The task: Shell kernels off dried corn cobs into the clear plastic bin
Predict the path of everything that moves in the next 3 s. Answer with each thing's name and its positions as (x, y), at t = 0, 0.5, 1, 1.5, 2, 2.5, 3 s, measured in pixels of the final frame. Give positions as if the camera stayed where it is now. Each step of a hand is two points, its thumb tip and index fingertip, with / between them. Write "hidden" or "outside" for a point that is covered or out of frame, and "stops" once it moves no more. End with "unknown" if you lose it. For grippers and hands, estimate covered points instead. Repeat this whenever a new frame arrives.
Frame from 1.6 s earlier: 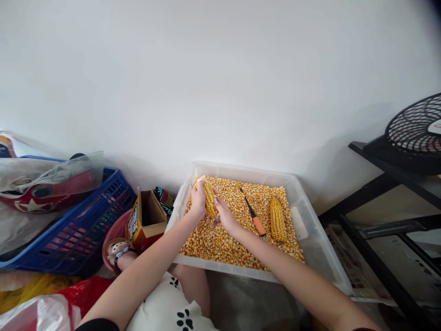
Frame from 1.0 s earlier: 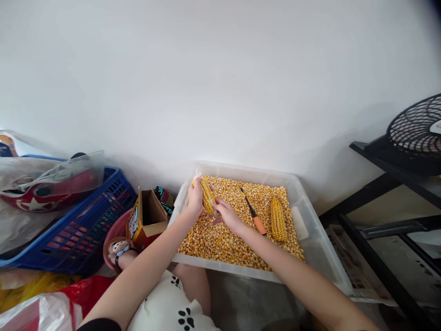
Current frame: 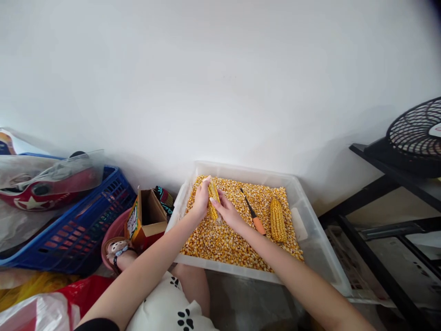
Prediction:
partly shelled yellow corn cob: (214, 199) (214, 203) (216, 204) (218, 204) (218, 208) stops
left hand: (209, 180)/(212, 183) (210, 182)/(214, 186) (215, 185)/(218, 189) (214, 183)/(217, 186) (217, 185)/(222, 190) (219, 187)/(223, 193) (216, 184)/(221, 184)
right hand: (214, 199)/(210, 189) (217, 198)/(210, 193) (218, 199)/(212, 194) (224, 194)/(215, 192) (221, 197)/(213, 191) (222, 198)/(215, 195) (219, 197)/(215, 191)

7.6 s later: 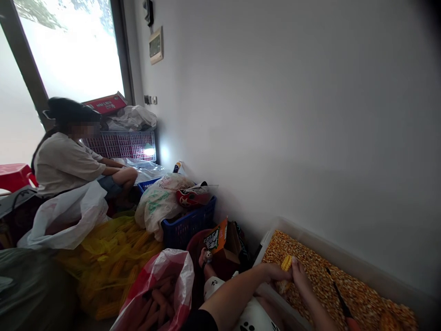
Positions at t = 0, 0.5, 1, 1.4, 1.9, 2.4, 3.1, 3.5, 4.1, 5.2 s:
partly shelled yellow corn cob: (285, 268) (287, 267) (295, 269) (290, 247) (293, 248) (293, 249) (291, 249) (294, 250) (312, 250) (316, 256)
left hand: (303, 286)/(297, 283) (301, 288)/(295, 282) (300, 281)/(301, 279) (299, 259)/(295, 247) (303, 263)/(303, 253) (303, 264)/(300, 251) (305, 263)/(303, 254) (308, 261)/(305, 256) (327, 265)/(325, 261) (331, 270)/(326, 266)
right hand: (292, 257)/(290, 261) (294, 255)/(292, 256) (300, 254)/(297, 253) (298, 237)/(292, 231) (302, 236)/(293, 231) (302, 237)/(293, 232) (298, 239)/(293, 233) unknown

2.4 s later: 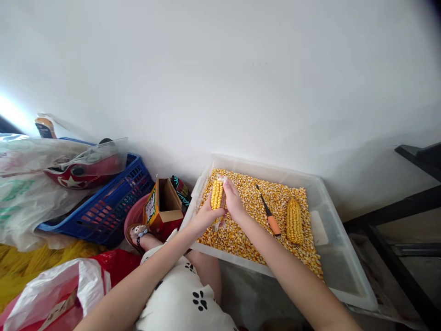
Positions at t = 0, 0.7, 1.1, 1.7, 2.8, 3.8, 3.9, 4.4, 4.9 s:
partly shelled yellow corn cob: (218, 198) (216, 199) (219, 199) (237, 189) (241, 194) (239, 194) (238, 194) (234, 191) (231, 190)
left hand: (227, 212)/(226, 196) (229, 211)/(229, 197) (232, 207)/(231, 199) (250, 201)/(249, 195) (253, 206)/(250, 201) (243, 190)/(246, 187) (240, 187)/(244, 186) (232, 185)/(235, 182) (227, 183)/(231, 183)

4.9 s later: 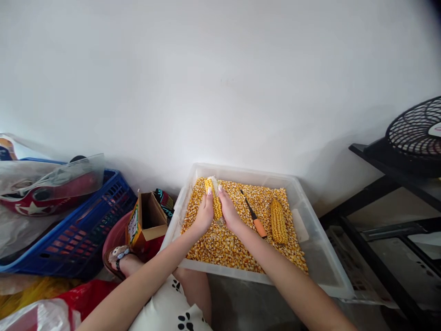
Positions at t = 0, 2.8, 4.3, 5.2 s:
partly shelled yellow corn cob: (214, 199) (204, 191) (199, 201) (201, 199)
right hand: (218, 190)/(212, 187) (206, 200)/(204, 192) (201, 209)/(198, 201) (201, 207)/(202, 197)

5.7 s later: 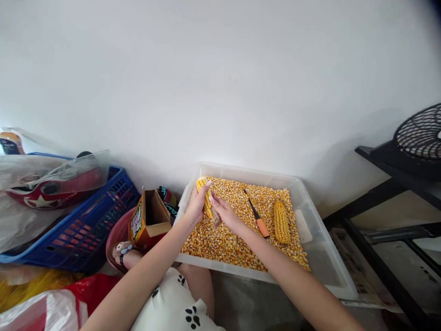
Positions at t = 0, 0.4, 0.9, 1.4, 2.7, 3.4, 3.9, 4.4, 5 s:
partly shelled yellow corn cob: (207, 200) (208, 199) (210, 200) (212, 203) (218, 209) (216, 206) (215, 193) (231, 197) (231, 203)
right hand: (210, 200)/(206, 193) (214, 198)/(208, 192) (215, 197)/(209, 192) (218, 194)/(209, 192) (219, 193)/(210, 195) (215, 195)/(208, 197) (223, 189)/(220, 190) (238, 182)/(239, 190) (235, 183)/(237, 192)

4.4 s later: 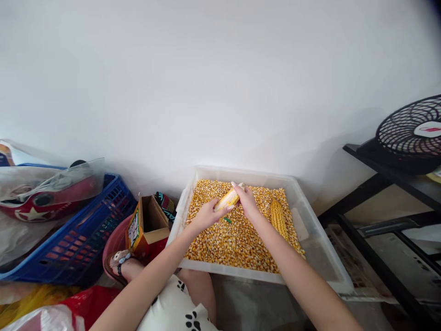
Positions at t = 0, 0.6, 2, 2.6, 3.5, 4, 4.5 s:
partly shelled yellow corn cob: (228, 200) (228, 205) (230, 211) stops
right hand: (234, 184)/(236, 192) (232, 186)/(234, 194) (235, 195)/(237, 201) (236, 191)/(238, 198) (242, 188)/(242, 195) (239, 191)/(241, 197) (239, 192)/(241, 197)

